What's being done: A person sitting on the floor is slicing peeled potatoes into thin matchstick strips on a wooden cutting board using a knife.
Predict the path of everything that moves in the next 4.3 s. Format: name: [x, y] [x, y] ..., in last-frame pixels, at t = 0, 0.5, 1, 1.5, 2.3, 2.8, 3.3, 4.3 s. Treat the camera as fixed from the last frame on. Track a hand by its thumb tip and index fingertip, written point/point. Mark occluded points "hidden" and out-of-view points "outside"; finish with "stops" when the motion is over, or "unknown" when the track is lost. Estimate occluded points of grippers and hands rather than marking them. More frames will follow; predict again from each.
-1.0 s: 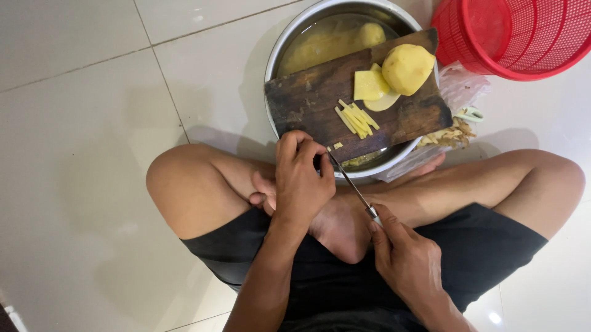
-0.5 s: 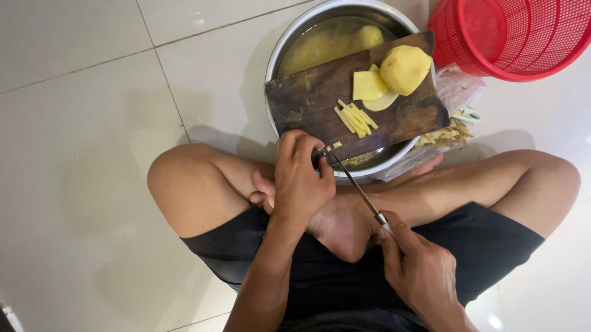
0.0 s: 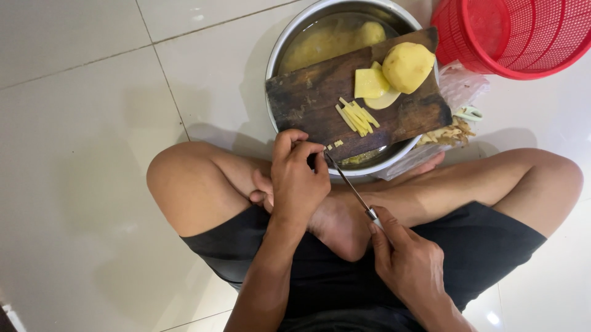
white-handled knife: [365, 204] [364, 200] [372, 202] [365, 209] [369, 208] [388, 186] [413, 199] [424, 196]
left hand: [319, 152]/[320, 152] [318, 152]/[319, 154] [321, 156]/[316, 152] [318, 158]/[319, 157] [321, 156]/[321, 156] [325, 155]/[332, 136] [343, 164]/[362, 161] [350, 167]/[350, 172]
right hand: [376, 228]/[378, 206] [377, 224]/[377, 201] [388, 229]/[387, 204] [377, 236]/[378, 212] [382, 234]/[382, 210] [404, 209]/[403, 186] [433, 219]/[428, 198] [444, 216]/[445, 197]

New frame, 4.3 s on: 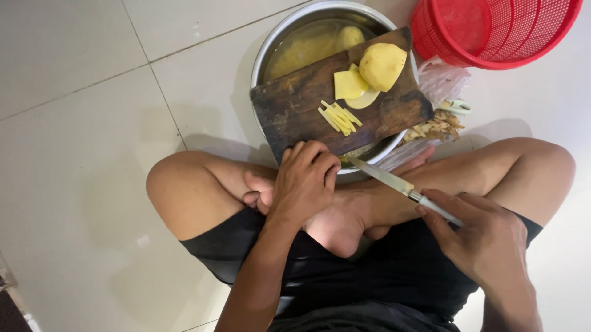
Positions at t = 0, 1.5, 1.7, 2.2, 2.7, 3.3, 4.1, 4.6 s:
white-handled knife: [407, 190] [409, 190] [406, 188] [399, 188] [396, 187] [387, 192] [397, 199] [388, 186]
small bunch of potato strips: hidden hidden hidden [337, 129] [332, 134] [325, 143] stops
left hand: [333, 166]/[333, 170] [335, 154]/[337, 167] [338, 151]/[334, 160] [320, 135]/[331, 126] [323, 138]/[321, 133] [321, 149]/[315, 148] [344, 155]/[336, 136] [336, 164]/[333, 144]
right hand: [427, 208]/[427, 190] [422, 215]/[427, 197] [419, 212]/[423, 197] [413, 212]/[416, 197] [410, 210]/[413, 196] [402, 210]/[399, 198] [418, 212]/[396, 201] [401, 214]/[401, 195]

